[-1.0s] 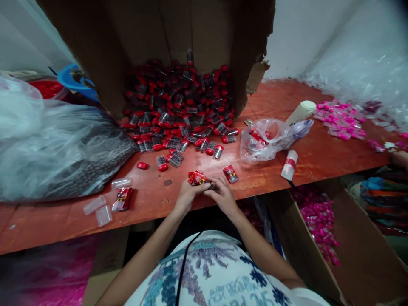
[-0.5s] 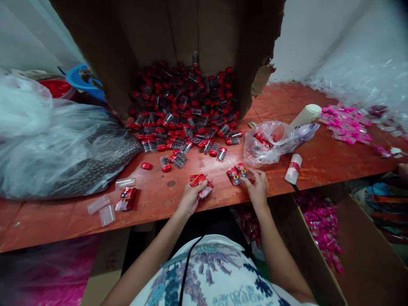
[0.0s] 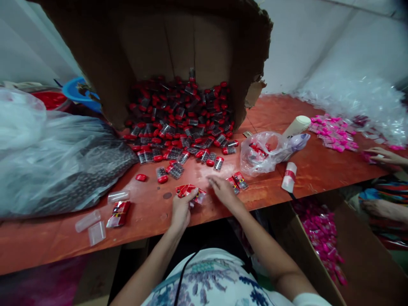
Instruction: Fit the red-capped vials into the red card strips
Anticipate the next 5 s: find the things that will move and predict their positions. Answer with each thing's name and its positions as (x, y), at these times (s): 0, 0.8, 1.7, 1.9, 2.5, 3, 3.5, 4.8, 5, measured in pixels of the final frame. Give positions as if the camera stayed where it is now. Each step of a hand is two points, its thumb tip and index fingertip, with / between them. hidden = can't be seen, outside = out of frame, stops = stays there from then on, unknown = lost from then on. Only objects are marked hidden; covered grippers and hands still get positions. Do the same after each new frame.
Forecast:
first stack of red card sleeves: (189, 192) (186, 190) (189, 189) (191, 188) (194, 189) (200, 185) (202, 186) (187, 192) (179, 190)
red-capped vial: (219, 163) (207, 194) (210, 195) (211, 196) (214, 198) (217, 195) (220, 194) (238, 181) (238, 181)
left hand: (198, 190)/(194, 189) (194, 183)/(191, 184) (200, 187)/(195, 186) (201, 190)/(198, 187) (207, 194)/(201, 185) (212, 191)/(206, 186) (213, 193)/(210, 188) (194, 190)/(190, 188) (186, 187)/(183, 187)
right hand: (212, 180)/(206, 176) (209, 202)/(205, 186) (213, 203)/(210, 190) (212, 203)/(210, 190) (212, 203)/(211, 192) (215, 200)/(214, 189) (214, 201)/(218, 185) (208, 183)/(200, 178) (213, 166)/(206, 161)

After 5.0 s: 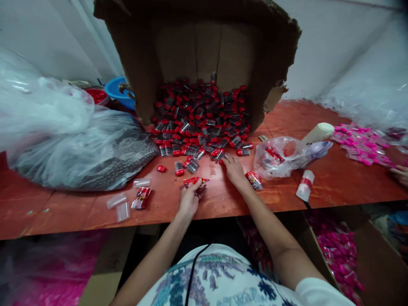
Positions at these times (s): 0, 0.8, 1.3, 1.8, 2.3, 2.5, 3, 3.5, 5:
first stack of red card sleeves: (195, 183) (198, 183) (197, 183) (195, 183) (195, 181) (197, 182) (198, 183) (201, 184) (207, 185)
red-capped vial: (226, 158) (219, 193) (220, 192) (220, 191) (217, 193) (218, 193) (218, 195) (221, 193) (224, 194)
left hand: (202, 181)/(199, 181) (206, 181)/(203, 181) (205, 180)/(202, 181) (203, 179)/(200, 182) (203, 178)/(199, 179) (205, 180)/(203, 180) (206, 179)/(203, 182) (214, 186)/(209, 183) (219, 190)/(215, 186)
right hand: (227, 165)/(221, 159) (219, 189)/(217, 185) (223, 188)/(221, 185) (222, 188)/(220, 184) (219, 191)/(218, 186) (221, 190)/(219, 185) (216, 198)/(216, 191) (224, 191)/(222, 187) (226, 195)/(225, 190)

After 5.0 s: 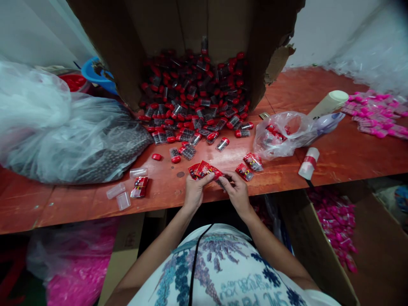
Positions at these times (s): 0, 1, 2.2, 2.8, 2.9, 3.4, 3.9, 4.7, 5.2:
first stack of red card sleeves: (201, 171) (207, 171) (199, 177) (185, 174) (185, 173) (191, 173) (195, 172) (202, 168) (204, 168)
red-capped vial: (221, 178) (223, 179) (248, 164) stops
red-capped vial: (222, 144) (222, 144) (222, 144) (209, 163) (207, 169) (210, 175) (217, 175) (220, 178) (222, 177)
left hand: (214, 175)/(210, 171) (221, 178)/(215, 170) (201, 174)/(203, 173) (184, 169)/(184, 170) (186, 169)/(186, 170) (196, 170)/(195, 169) (203, 170)/(200, 165) (212, 175)/(208, 166) (215, 176)/(211, 166)
right hand: (222, 179)/(221, 174) (221, 185)/(221, 171) (210, 172)/(201, 166) (208, 167)/(206, 157) (206, 175)/(208, 162) (210, 183)/(210, 170) (214, 182)/(216, 169) (214, 182)/(218, 172) (216, 183)/(216, 173)

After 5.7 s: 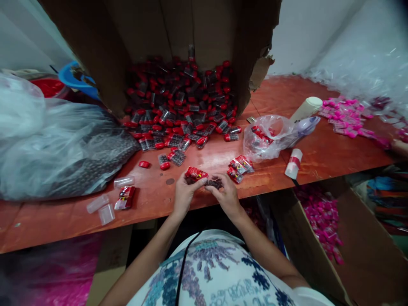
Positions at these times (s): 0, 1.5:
first stack of red card sleeves: (195, 175) (215, 177)
red-capped vial: (214, 182) (224, 183)
left hand: (205, 180)/(199, 174) (220, 184)/(218, 177)
right hand: (209, 187)/(211, 177) (220, 189)/(219, 181)

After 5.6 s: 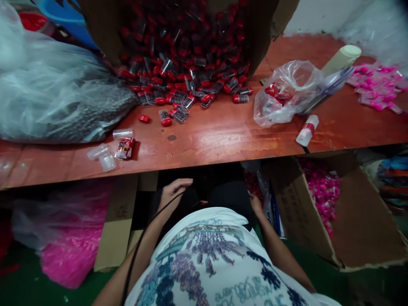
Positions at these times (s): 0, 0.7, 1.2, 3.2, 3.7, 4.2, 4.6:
second stack of red card sleeves: (125, 148) (125, 148) (125, 148) (125, 148) (125, 148) (120, 151) (153, 152)
clear plastic bag of red cards: (285, 93) (285, 93) (285, 93) hidden hidden (279, 104) (277, 101)
left hand: (188, 187)/(193, 185) (165, 199)/(166, 193) (181, 192)/(183, 188) unknown

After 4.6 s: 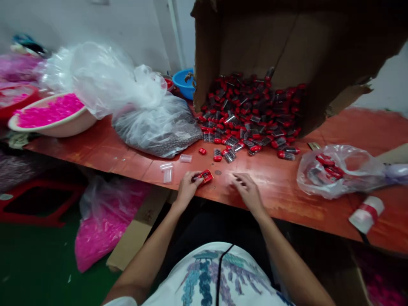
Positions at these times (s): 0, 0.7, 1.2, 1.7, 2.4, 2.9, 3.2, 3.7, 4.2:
second stack of red card sleeves: (203, 178) (217, 187) (220, 185) (224, 193) (190, 166) (185, 164) stops
thin bunch of red card sleeves: hidden hidden hidden hidden (229, 199) (248, 206) (243, 191) (217, 195) (214, 179)
red-capped vial: (217, 156) (217, 156) (217, 156) (217, 156) (217, 156) (217, 156) (217, 156) (217, 156) (225, 160)
left hand: (202, 179)/(202, 173) (215, 180)/(221, 176) (218, 180)/(221, 174) (225, 189)/(229, 182) (195, 168)/(193, 159) (215, 234)/(212, 254) (197, 223)/(199, 228) (224, 204)/(227, 204) (217, 178)/(220, 177)
right hand: (235, 181)/(232, 175) (220, 182)/(219, 179) (224, 187)/(223, 185) (225, 195)/(226, 195) (231, 196)/(232, 201) (243, 193)/(242, 193) (249, 194)/(245, 192) (216, 190)/(211, 181) (221, 165)/(221, 154)

